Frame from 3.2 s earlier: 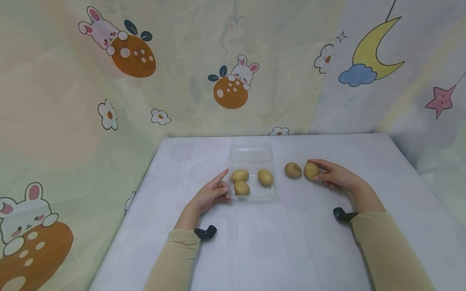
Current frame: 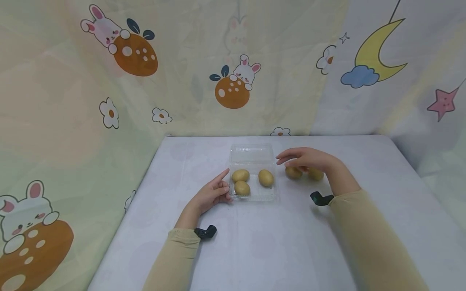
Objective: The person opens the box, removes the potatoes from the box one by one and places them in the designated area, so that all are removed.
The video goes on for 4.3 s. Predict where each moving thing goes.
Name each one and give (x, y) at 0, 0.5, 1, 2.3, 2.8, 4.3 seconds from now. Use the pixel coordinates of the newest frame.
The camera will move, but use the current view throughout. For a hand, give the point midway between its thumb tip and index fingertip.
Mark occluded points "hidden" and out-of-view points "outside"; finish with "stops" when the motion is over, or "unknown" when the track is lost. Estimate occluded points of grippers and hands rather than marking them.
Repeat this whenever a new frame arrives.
yellow potato: (266, 178) (266, 178) (263, 180) (256, 184) (253, 184) (253, 183)
right hand: (283, 163) (274, 168) (267, 172) (262, 176) (259, 180) (256, 182)

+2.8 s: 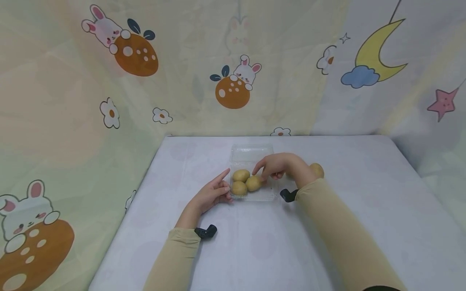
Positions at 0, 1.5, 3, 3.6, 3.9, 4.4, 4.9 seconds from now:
yellow potato: (253, 184) (253, 183) (253, 184) (254, 182) (255, 178) (265, 170) (284, 167)
right hand: (260, 180) (256, 182) (255, 182) (255, 181) (257, 177) (267, 170) (288, 166)

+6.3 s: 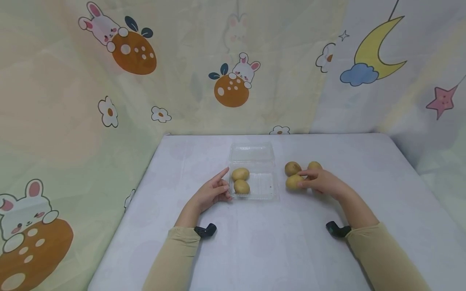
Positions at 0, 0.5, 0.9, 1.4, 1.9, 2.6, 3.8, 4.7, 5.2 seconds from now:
right hand: (300, 181) (300, 182) (300, 183) (301, 182) (301, 182) (303, 179) (274, 163) (252, 169) (246, 173)

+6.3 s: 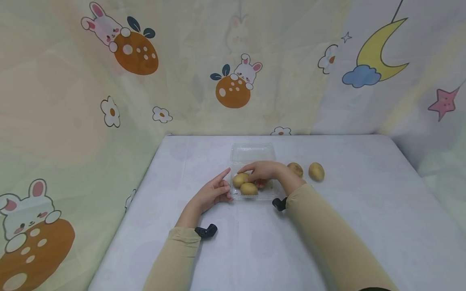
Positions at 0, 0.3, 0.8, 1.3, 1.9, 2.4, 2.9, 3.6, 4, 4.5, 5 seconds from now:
yellow potato: (241, 179) (241, 179) (241, 180) (241, 179) (241, 177) (247, 171) (262, 167) (302, 171) (313, 176) (319, 185) (319, 186)
right hand: (243, 179) (242, 179) (242, 180) (241, 179) (241, 175) (247, 170) (264, 168) (304, 169) (317, 175) (325, 183) (324, 185)

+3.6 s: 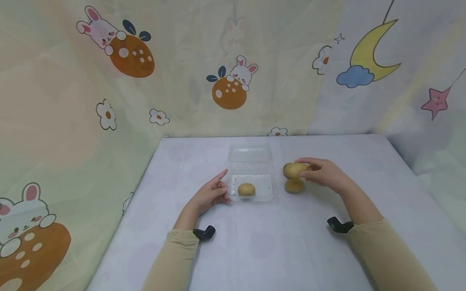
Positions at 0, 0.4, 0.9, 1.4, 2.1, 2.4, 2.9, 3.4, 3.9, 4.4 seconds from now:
yellow potato: (299, 171) (309, 176) (315, 184) stops
right hand: (300, 169) (314, 175) (321, 182) (320, 184) (321, 186) (321, 185) (322, 184) (322, 184) (324, 182) (320, 178)

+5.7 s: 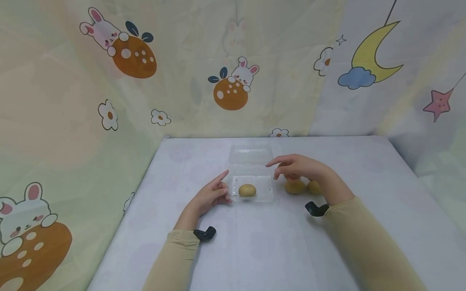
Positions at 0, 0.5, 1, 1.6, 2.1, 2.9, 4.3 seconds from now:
yellow potato: (248, 190) (248, 190) (248, 190) (241, 188) (240, 186) (239, 182) (239, 182)
right hand: (274, 171) (261, 173) (254, 182) (247, 185) (244, 184) (240, 182) (240, 181)

